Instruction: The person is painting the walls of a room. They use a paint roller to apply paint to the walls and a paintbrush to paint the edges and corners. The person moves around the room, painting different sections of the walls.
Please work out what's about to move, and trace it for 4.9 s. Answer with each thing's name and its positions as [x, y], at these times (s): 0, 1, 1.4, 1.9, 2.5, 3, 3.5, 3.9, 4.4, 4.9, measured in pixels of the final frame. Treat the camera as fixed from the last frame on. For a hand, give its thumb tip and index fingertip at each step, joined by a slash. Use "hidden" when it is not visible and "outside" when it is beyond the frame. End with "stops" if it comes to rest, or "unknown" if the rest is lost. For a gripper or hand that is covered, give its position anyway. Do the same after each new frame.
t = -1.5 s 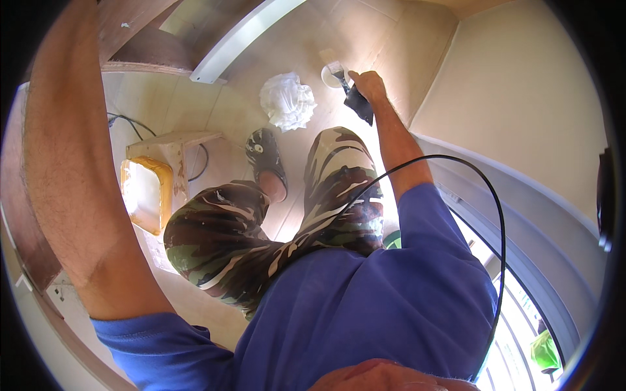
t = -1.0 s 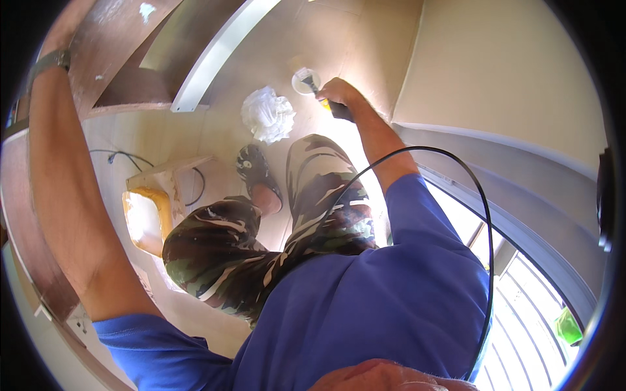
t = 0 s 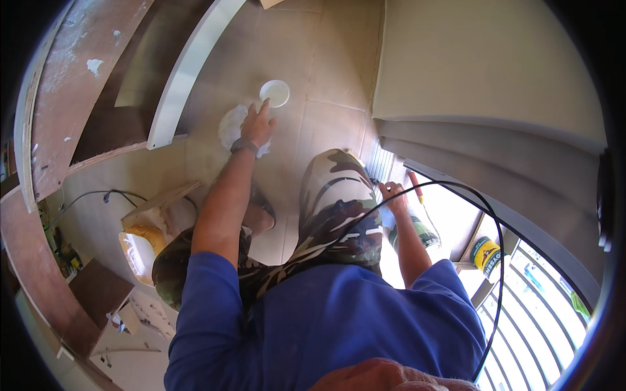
white plastic cup: [275, 94] [186, 138] [120, 285] [157, 283] [158, 285] [146, 240] [198, 175] stops
dark sandpaper sheet: [354, 161] [351, 108] [293, 101] [288, 115] [299, 121] [297, 125] [298, 134] [259, 155] [138, 232] [165, 252]
left hand: [270, 120]/[263, 100] [183, 176]/[176, 163] [135, 301]/[128, 295] [152, 284]/[148, 281] [146, 276]/[146, 281] [155, 254]/[151, 250] [208, 183]/[200, 178] [200, 177]/[191, 162] [132, 245]/[136, 239] [158, 252]/[152, 252]
right hand: [379, 187]/[379, 184] [375, 99]/[370, 94] [308, 90]/[305, 82] [300, 103]/[295, 97] [308, 106]/[303, 102] [308, 112]/[302, 108] [308, 118]/[305, 112] [259, 144]/[256, 137] [256, 118]/[251, 118] [257, 121]/[258, 122]

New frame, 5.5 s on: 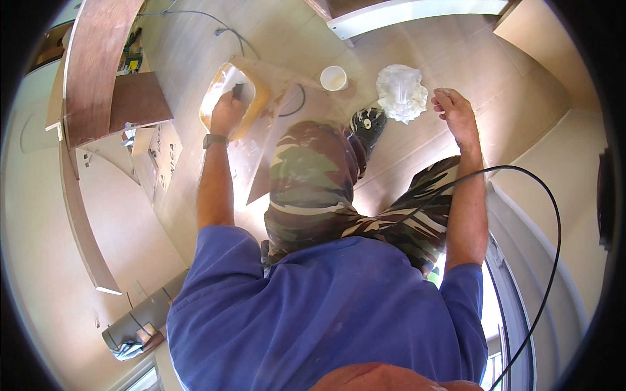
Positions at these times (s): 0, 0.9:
dark sandpaper sheet: [238, 92] [204, 93]
left hand: [237, 100]/[233, 95] [204, 97]/[200, 89]

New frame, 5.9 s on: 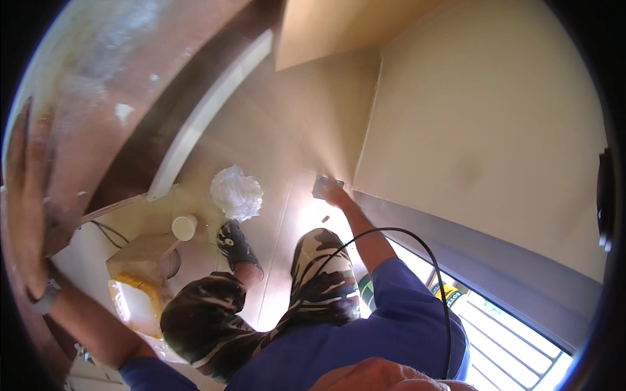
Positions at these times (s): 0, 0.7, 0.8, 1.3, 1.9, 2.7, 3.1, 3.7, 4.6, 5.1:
small wooden cabinet with patchy top: [127, 103] [127, 103] [127, 103] [127, 103] [127, 103] [127, 103] [127, 103] [127, 103] [119, 27] [114, 48]
left hand: [49, 149]/[37, 102] [48, 157]/[41, 124] [42, 248]/[29, 209] [94, 351]/[105, 344] [23, 209]/[33, 220] outside/[222, 384] [220, 390]/[234, 380] [78, 283]/[110, 277] [65, 255]/[87, 256] [73, 273]/[85, 266]
right hand: [317, 196]/[323, 184] [298, 164]/[301, 156] [300, 114]/[305, 104] unknown

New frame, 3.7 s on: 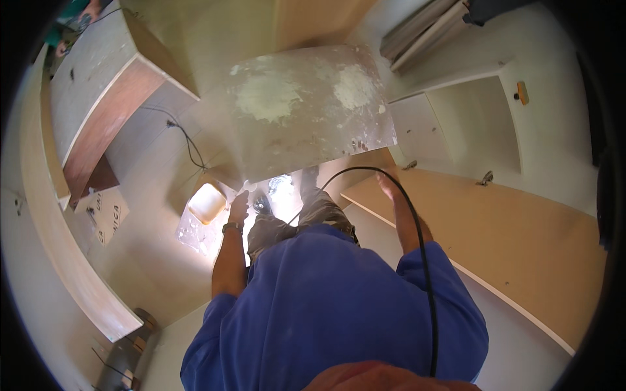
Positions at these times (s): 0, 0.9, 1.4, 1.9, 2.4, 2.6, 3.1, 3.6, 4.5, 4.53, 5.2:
small wooden cabinet with patchy top: [308, 109] [306, 114] [302, 127] [316, 127] [308, 124] [312, 122] [304, 122] stops
left hand: [247, 192]/[247, 194] [237, 176]/[237, 180] [232, 183]/[231, 181] [207, 244]/[208, 245] [237, 278]/[238, 279] [232, 272]/[232, 273] [207, 293]/[211, 293] [211, 307]/[215, 305] [215, 320]/[219, 318] [215, 319]/[218, 317] [207, 303]/[209, 301]
right hand: [376, 173]/[378, 178] [381, 150]/[386, 152] [376, 162]/[383, 162] [376, 169]/[386, 165] [380, 171]/[388, 168] [379, 165]/[390, 161] [277, 180]/[286, 154] [289, 173]/[292, 145] [290, 168]/[293, 144] [290, 168]/[292, 144] [289, 174]/[291, 147]

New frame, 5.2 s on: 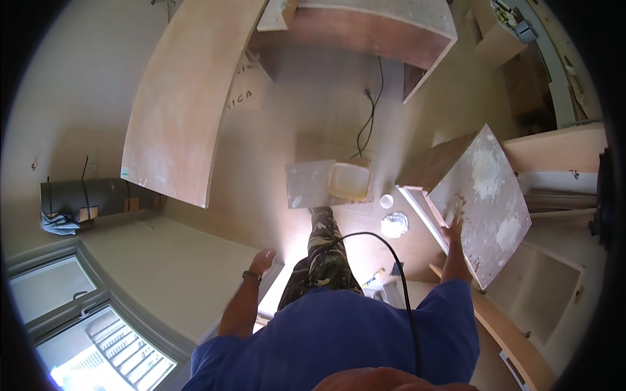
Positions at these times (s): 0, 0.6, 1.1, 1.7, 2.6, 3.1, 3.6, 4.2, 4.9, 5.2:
white plastic cup: [386, 201] [386, 201] [386, 201] [386, 201] [386, 201] [386, 201] [388, 205] [318, 198] [300, 184] [300, 184]
left hand: [274, 253]/[274, 252] [270, 255]/[271, 256] [275, 254]/[277, 255] [307, 243]/[305, 245] [347, 268]/[338, 267] [340, 277]/[319, 270] [334, 273]/[315, 263] [333, 275]/[316, 269] [325, 273]/[309, 269] [325, 262]/[310, 257]
right hand: [440, 228]/[459, 212] [441, 225]/[457, 211] [435, 224]/[453, 210] [436, 222]/[452, 210] [426, 263]/[425, 260] [396, 229]/[399, 227] [391, 209]/[393, 211] [323, 196]/[324, 197] [305, 189]/[311, 189] [382, 240]/[381, 239]

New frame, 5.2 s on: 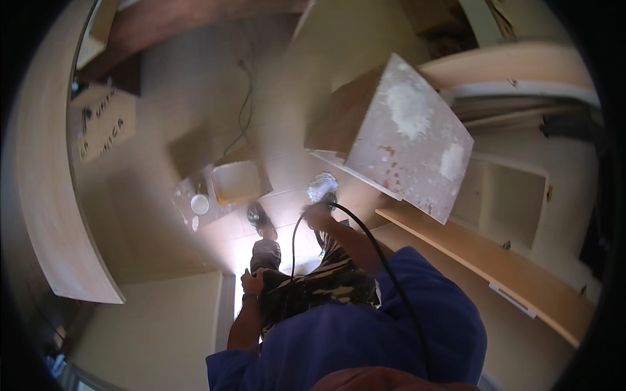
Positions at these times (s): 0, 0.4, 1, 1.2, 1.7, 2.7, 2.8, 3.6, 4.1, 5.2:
small wooden cabinet with patchy top: [411, 137] [411, 137] [401, 144] [403, 148] [402, 144] [409, 148] [410, 150] [405, 144] [414, 117] [421, 100]
light wooden wardrobe door: [509, 66] [509, 66] [509, 66] [509, 66] [498, 60] [500, 106] [495, 110] [495, 97] stops
left hand: [262, 269]/[246, 269] [242, 223]/[239, 228] [426, 76]/[413, 68] [473, 47]/[465, 35] [498, 41]/[490, 29] [524, 100]/[520, 94] [523, 103]/[519, 98] [358, 103]/[342, 102] [387, 61]/[368, 54] [366, 64]/[351, 54]
right hand: [309, 218]/[306, 217] [411, 203]/[400, 208] [405, 198]/[396, 195] [398, 200]/[391, 197] [394, 200]/[387, 199] [397, 201]/[387, 203] [396, 203]/[386, 205] [426, 217]/[420, 221] [422, 217]/[416, 222] [443, 174]/[445, 178]

